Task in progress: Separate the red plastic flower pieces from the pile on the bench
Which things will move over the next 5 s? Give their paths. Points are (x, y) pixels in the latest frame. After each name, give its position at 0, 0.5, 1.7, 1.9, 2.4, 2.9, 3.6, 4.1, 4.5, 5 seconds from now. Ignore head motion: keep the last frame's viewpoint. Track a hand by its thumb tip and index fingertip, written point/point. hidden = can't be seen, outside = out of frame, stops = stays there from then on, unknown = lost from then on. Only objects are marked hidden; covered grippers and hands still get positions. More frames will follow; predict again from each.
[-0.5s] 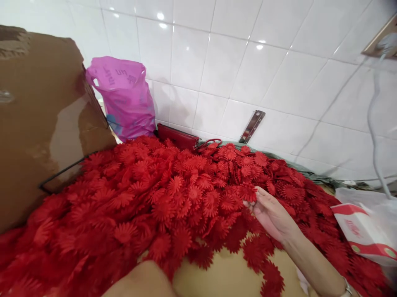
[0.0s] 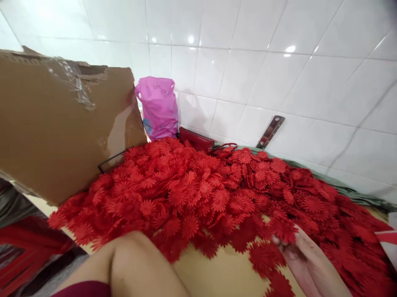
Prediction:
stack of red plastic flower pieces: (284, 231) (266, 222) (248, 224) (248, 228) (250, 226) (250, 225) (247, 220) (248, 222) stops
right hand: (288, 229)/(287, 226) (273, 223)/(269, 223) (250, 233)/(252, 217) (249, 232)/(247, 223) (248, 231)/(251, 221) (250, 229)/(250, 226) (253, 227)/(252, 222) (255, 227)/(251, 226) (255, 228)/(252, 229) (253, 227)/(252, 230)

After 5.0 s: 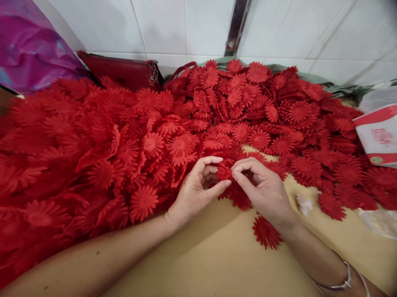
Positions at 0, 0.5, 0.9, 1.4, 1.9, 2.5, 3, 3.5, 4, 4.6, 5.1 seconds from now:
left hand: (231, 181)/(223, 163) (226, 176)/(218, 164) (223, 173)/(212, 169) (225, 176)/(219, 169) (230, 180)/(220, 167) (230, 180)/(222, 166) (229, 179)/(222, 166) (224, 176)/(226, 176) (224, 174)/(226, 172) (227, 177)/(220, 163) (228, 177)/(221, 164)
right hand: (234, 172)/(233, 176) (246, 162)/(248, 166) (265, 149)/(255, 153) (259, 157)/(256, 150) (232, 174)/(231, 174) (238, 169)/(236, 174) (240, 167)/(239, 172) (266, 149)/(254, 150) (251, 159)/(256, 157) (234, 173)/(233, 168) (231, 176)/(232, 173)

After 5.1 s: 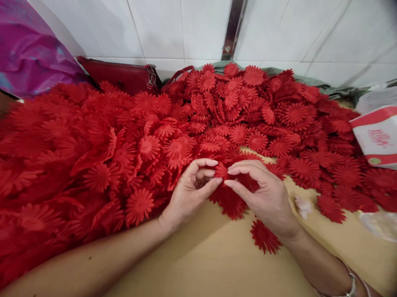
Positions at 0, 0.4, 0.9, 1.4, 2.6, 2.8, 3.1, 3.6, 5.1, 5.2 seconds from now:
left hand: (224, 179)/(218, 166) (225, 180)/(218, 167) (218, 176)/(221, 176) (219, 174)/(221, 171) (227, 184)/(219, 166) (228, 185)/(220, 166) (223, 180)/(219, 166) (218, 178)/(215, 162) (225, 181)/(216, 166) (224, 179)/(216, 166)
right hand: (228, 179)/(229, 175) (235, 173)/(231, 178) (255, 157)/(253, 162) (262, 159)/(258, 147) (231, 175)/(229, 177) (230, 177)/(229, 179) (233, 174)/(231, 175) (251, 158)/(255, 157) (230, 176)/(229, 179) (231, 175)/(230, 178)

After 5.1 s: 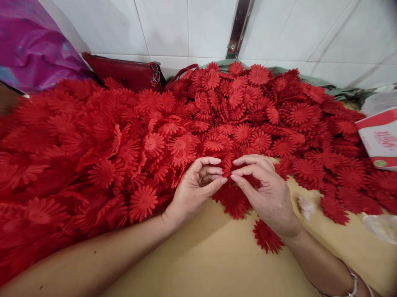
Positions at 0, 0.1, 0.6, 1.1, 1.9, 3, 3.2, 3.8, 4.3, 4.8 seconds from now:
stack of red plastic flower pieces: (227, 167) (228, 167) (230, 169) (225, 167) (221, 167) (223, 172) (224, 170) (226, 173) (229, 173) (222, 174)
left hand: (229, 179)/(220, 164) (228, 178)/(220, 164) (225, 177)/(219, 166) (217, 171)/(229, 165) (224, 177)/(227, 164) (227, 176)/(222, 181) (231, 180)/(225, 180) (228, 179)/(225, 180) (229, 180)/(230, 176) (232, 179)/(222, 184)
right hand: (234, 175)/(232, 178) (235, 174)/(233, 177) (247, 166)/(245, 170) (251, 159)/(254, 158) (242, 168)/(247, 157) (230, 178)/(230, 164) (231, 176)/(231, 177) (253, 161)/(253, 164) (233, 177)/(238, 175) (229, 184)/(231, 174)

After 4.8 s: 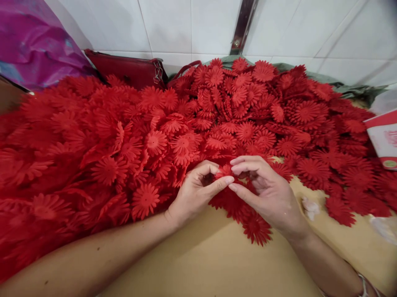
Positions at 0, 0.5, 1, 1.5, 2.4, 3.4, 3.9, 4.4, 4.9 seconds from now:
stack of red plastic flower pieces: (225, 172) (230, 175) (224, 163) (222, 160) (228, 167) (238, 167) (232, 169) (236, 172) (232, 173)
left hand: (235, 178)/(225, 183) (234, 180)/(226, 182) (220, 169)/(228, 164) (218, 167)/(218, 157) (233, 178)/(223, 165) (229, 173)/(232, 164) (230, 174)/(223, 179) (230, 176)/(234, 172) (229, 176)/(230, 172)
right hand: (232, 183)/(234, 173) (258, 158)/(263, 162) (258, 159)/(256, 154) (249, 163)/(247, 153) (235, 179)/(232, 177) (246, 167)/(244, 167) (231, 183)/(236, 163) (243, 168)/(236, 164) (236, 173)/(234, 173)

